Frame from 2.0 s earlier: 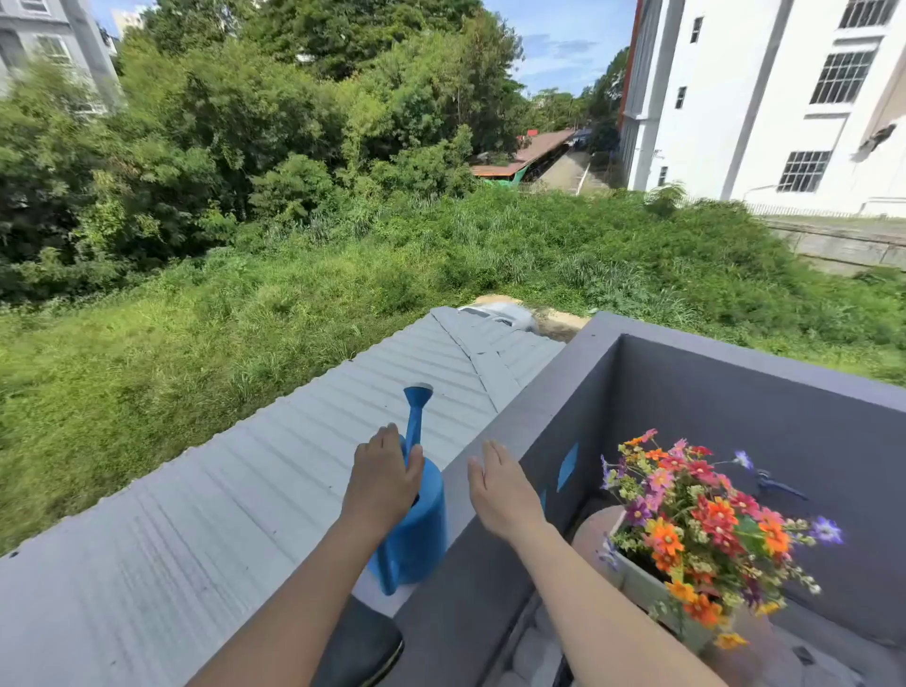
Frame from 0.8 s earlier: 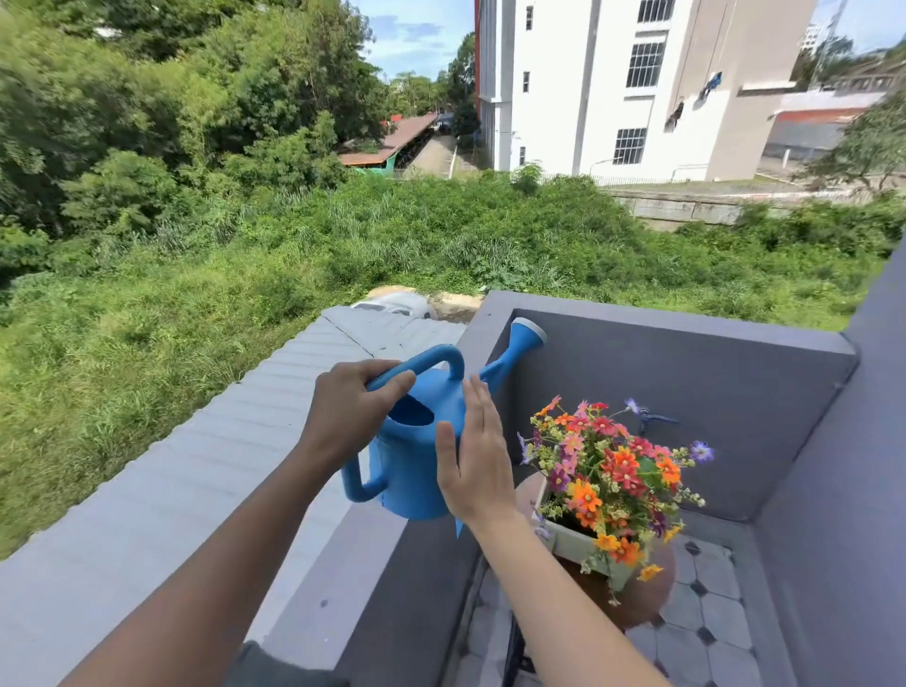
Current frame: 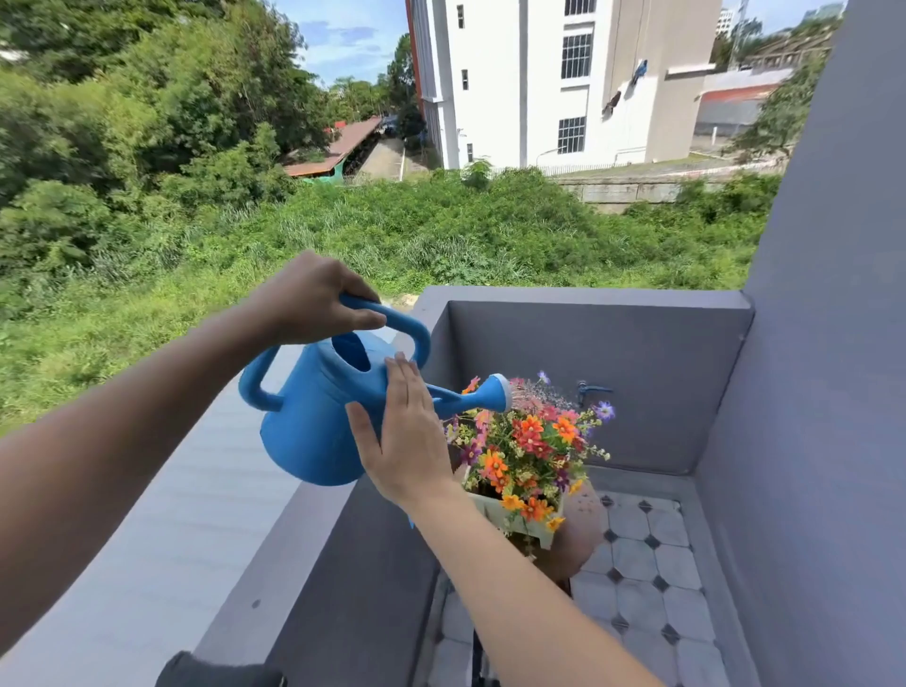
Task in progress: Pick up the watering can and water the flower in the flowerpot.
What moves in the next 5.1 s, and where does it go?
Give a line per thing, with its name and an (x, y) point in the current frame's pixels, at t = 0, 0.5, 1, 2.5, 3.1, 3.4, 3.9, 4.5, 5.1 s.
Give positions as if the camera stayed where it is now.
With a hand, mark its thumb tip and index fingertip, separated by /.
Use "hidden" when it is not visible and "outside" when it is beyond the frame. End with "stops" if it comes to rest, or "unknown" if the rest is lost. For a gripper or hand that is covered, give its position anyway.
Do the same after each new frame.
blue watering can: (333, 408) (305, 407) (299, 408) (328, 422) (302, 422) (314, 432) (333, 395) (330, 403) (305, 394)
left hand: (383, 316)/(381, 299) (397, 333)/(390, 323) (396, 331)/(385, 321) (410, 327)/(400, 318) (403, 339)/(391, 329) (420, 348)/(406, 338) (425, 314)/(413, 304) (430, 317)/(415, 309) (402, 315)/(388, 307)
right hand: (349, 398)/(388, 354) (331, 425)/(373, 363) (323, 424)/(369, 360) (357, 427)/(392, 368) (333, 432)/(373, 377) (347, 442)/(386, 385) (357, 401)/(397, 353) (358, 403)/(396, 355) (338, 396)/(372, 352)

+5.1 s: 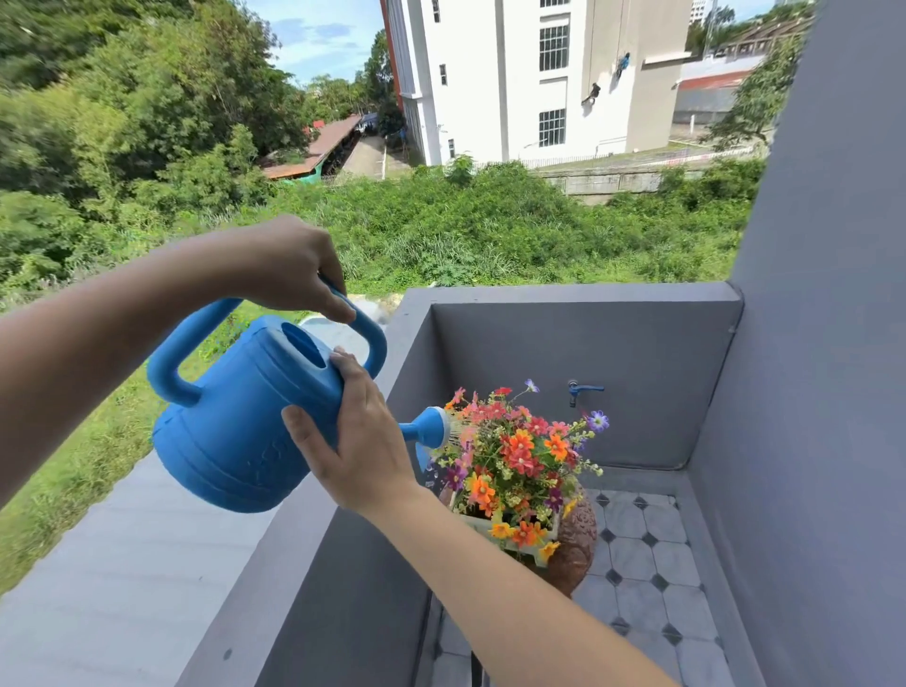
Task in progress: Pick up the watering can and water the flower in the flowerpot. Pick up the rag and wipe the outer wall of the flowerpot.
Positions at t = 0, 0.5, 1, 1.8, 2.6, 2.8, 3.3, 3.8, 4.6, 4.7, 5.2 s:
blue watering can: (249, 411) (293, 382) (301, 423) (263, 407) (273, 400) (293, 434) (296, 475) (259, 525) (273, 521) (281, 532) (281, 532)
left hand: (365, 314)/(351, 305) (404, 289)/(386, 285) (425, 326)/(410, 321) (395, 308)/(381, 303) (371, 293)/(357, 288) (341, 331)/(339, 328) (261, 383)/(261, 385) (188, 471)/(196, 474) (230, 499)/(226, 497) (201, 518)/(225, 519) outside
right hand: (293, 409)/(335, 357) (333, 379)/(372, 333) (345, 421)/(388, 367) (316, 403)/(362, 351) (312, 399)/(350, 343) (314, 438)/(340, 371) (299, 443)/(317, 390) (245, 485)/(269, 449) (294, 497)/(319, 465) (305, 522)/(334, 490) outside

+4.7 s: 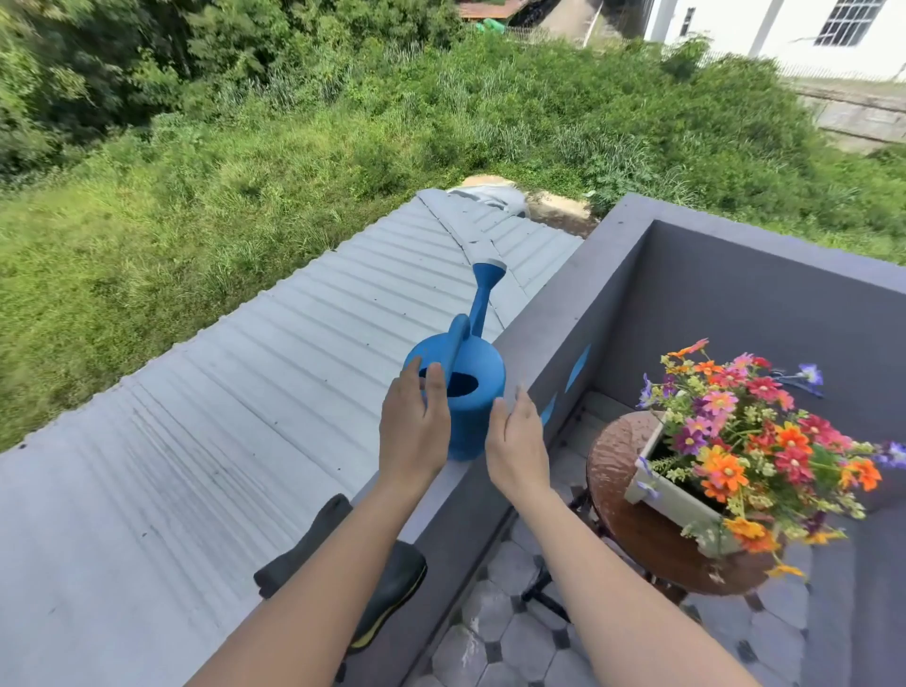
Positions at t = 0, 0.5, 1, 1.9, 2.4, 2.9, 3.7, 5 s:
dark gray and yellow rag: (361, 578) (344, 593) (398, 569) (650, 477) (691, 474) (695, 447) (712, 430) (698, 464)
pale square flowerpot with colorful flowers: (736, 467) (736, 467) (736, 467) (736, 467) (722, 448) (722, 432) (719, 423) (722, 421)
left hand: (434, 362)/(442, 368) (357, 505)/(337, 509) (398, 488)/(375, 502) (615, 442)/(616, 444) (622, 427)/(641, 447) (638, 416)/(628, 404) (677, 448)/(691, 416) (663, 514)/(707, 483)
right hand: (497, 400)/(520, 381) (387, 532)/(427, 516) (436, 510)/(447, 524) (779, 533)/(767, 533) (731, 506)/(733, 495) (750, 441)/(729, 452) (743, 457)/(716, 455) (744, 461)/(721, 462)

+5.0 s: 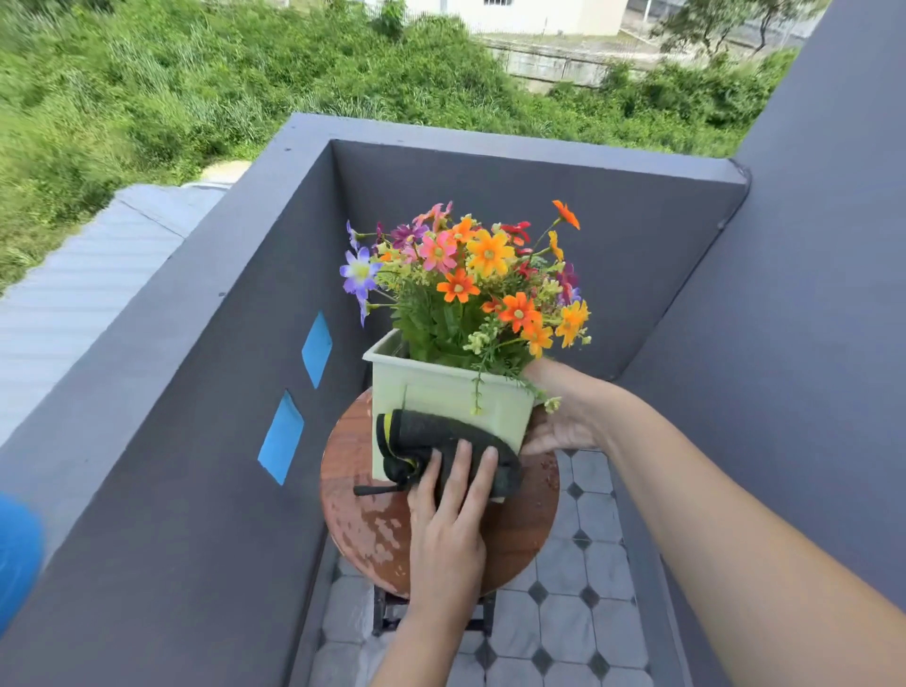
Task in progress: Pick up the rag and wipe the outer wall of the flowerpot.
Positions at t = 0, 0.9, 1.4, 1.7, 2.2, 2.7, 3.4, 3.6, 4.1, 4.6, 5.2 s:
dark gray and yellow rag: (442, 448) (380, 361) (318, 325) (307, 335) (303, 336) (338, 376) (455, 426) (344, 374) (425, 397) (469, 446) (454, 410)
pale square flowerpot with colorful flowers: (457, 361) (489, 315) (463, 309) (456, 301) (457, 299) (504, 333) (511, 335) (531, 343) (521, 343) (517, 337) (499, 316)
left hand: (453, 509)/(485, 444) (363, 357)/(368, 286) (322, 311)/(335, 266) (326, 280)/(331, 266) (348, 316)/(318, 283) (397, 361)/(356, 329) (523, 456)/(530, 392) (392, 400)/(390, 336) (493, 438)/(511, 374) (517, 484)/(528, 422) (489, 432)/(501, 375)
right hand: (516, 393)/(492, 406) (566, 343)/(531, 361) (567, 326)/(523, 353) (579, 306)/(573, 331) (544, 348)/(520, 329) (612, 324)/(523, 321) (571, 381)/(590, 371) (587, 372)/(626, 386) (586, 375)/(624, 393) (603, 380)/(630, 362) (578, 366)/(594, 342)

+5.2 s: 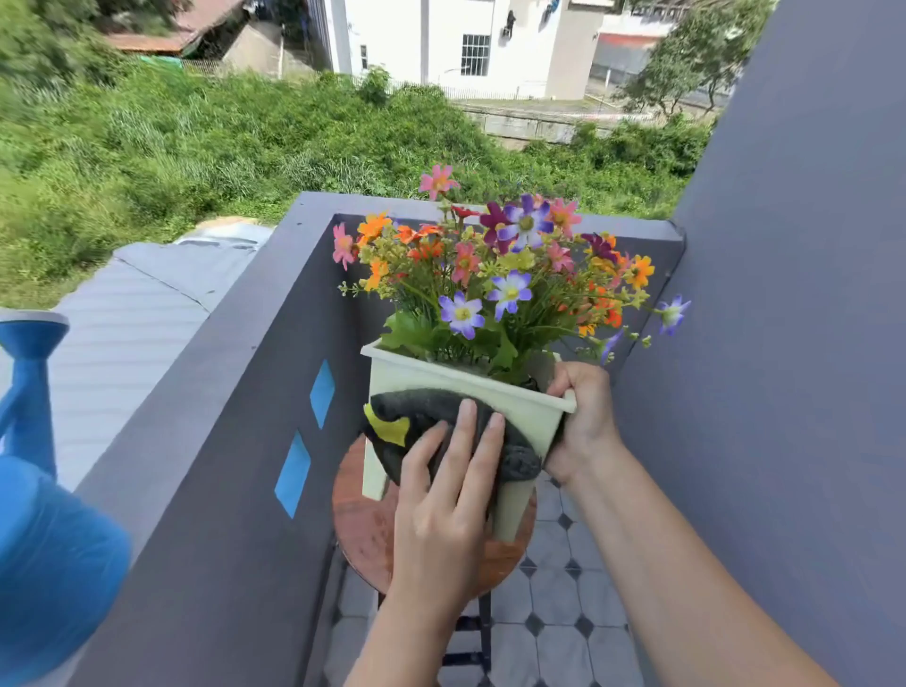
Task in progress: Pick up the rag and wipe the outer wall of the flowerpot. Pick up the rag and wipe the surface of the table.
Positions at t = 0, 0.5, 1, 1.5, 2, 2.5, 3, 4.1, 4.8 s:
dark gray and yellow rag: (446, 435) (374, 407) (368, 388) (369, 459) (339, 413) (358, 405) (365, 378) (422, 520) (476, 537)
pale square flowerpot with colorful flowers: (474, 365) (508, 369) (503, 392) (483, 395) (452, 368) (466, 367) (475, 370) (556, 363) (559, 345)
left hand: (471, 448)/(480, 408) (382, 376)/(397, 345) (383, 367)/(397, 356) (378, 375)/(388, 383) (364, 382)/(353, 367) (377, 380)/(374, 390) (411, 383)/(384, 343) (483, 553)/(452, 530) (511, 557)/(514, 541)
right hand: (537, 399)/(554, 380) (584, 395)/(549, 378) (598, 396)/(581, 384) (594, 345)/(530, 350) (538, 361)/(549, 336) (509, 385)/(502, 361) (518, 386)/(535, 391) (597, 397)/(614, 384) (603, 376)/(617, 365)

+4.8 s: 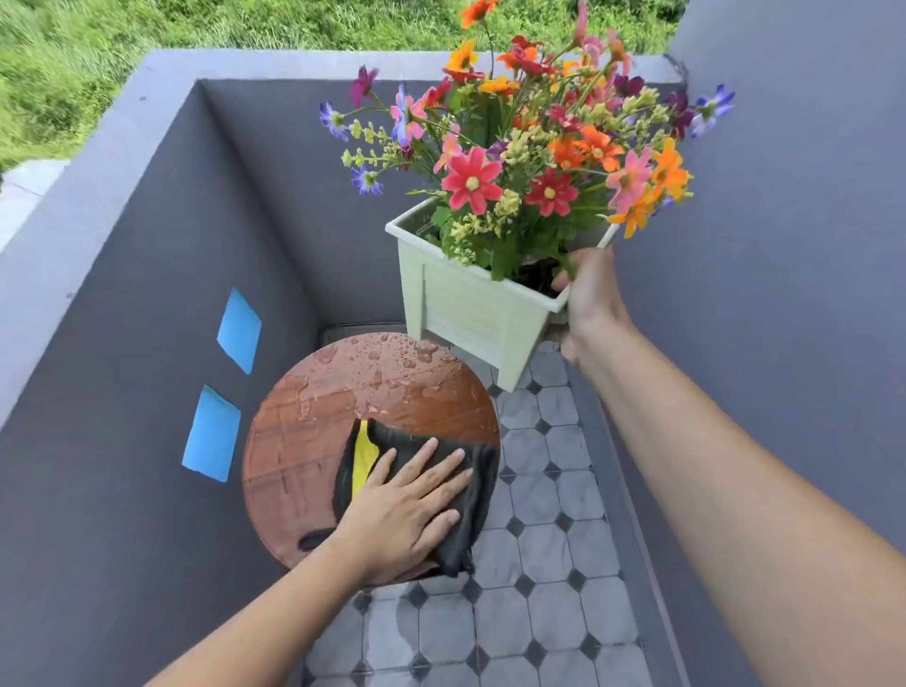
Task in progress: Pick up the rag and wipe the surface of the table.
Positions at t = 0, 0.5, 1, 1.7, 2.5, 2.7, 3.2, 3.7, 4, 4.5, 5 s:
dark gray and yellow rag: (413, 489) (439, 413) (383, 382) (274, 481) (404, 544) (433, 551) (406, 496) (403, 506) (397, 505) (301, 495) (442, 430)
pale square flowerpot with colorful flowers: (500, 238) (518, 225) (480, 222) (433, 217) (450, 217) (466, 208) (504, 211) (503, 228) (502, 236) (515, 247) (513, 235)
left hand: (454, 510)/(461, 484) (486, 399)/(482, 379) (415, 347)/(401, 316) (287, 442)/(241, 425) (437, 612)/(397, 497) (458, 596)/(458, 514) (335, 481)/(333, 443) (336, 490)/(321, 437) (453, 503)/(439, 463) (329, 459)/(311, 424) (477, 412)/(471, 374)
right hand: (559, 276)/(580, 259) (580, 259)/(599, 230) (543, 259)/(564, 228) (496, 251)/(517, 221) (518, 252)/(548, 216) (534, 249)/(575, 211) (576, 250)/(606, 229) (572, 266)/(597, 235) (570, 269)/(594, 250) (578, 280)/(601, 251) (578, 269)/(598, 239)

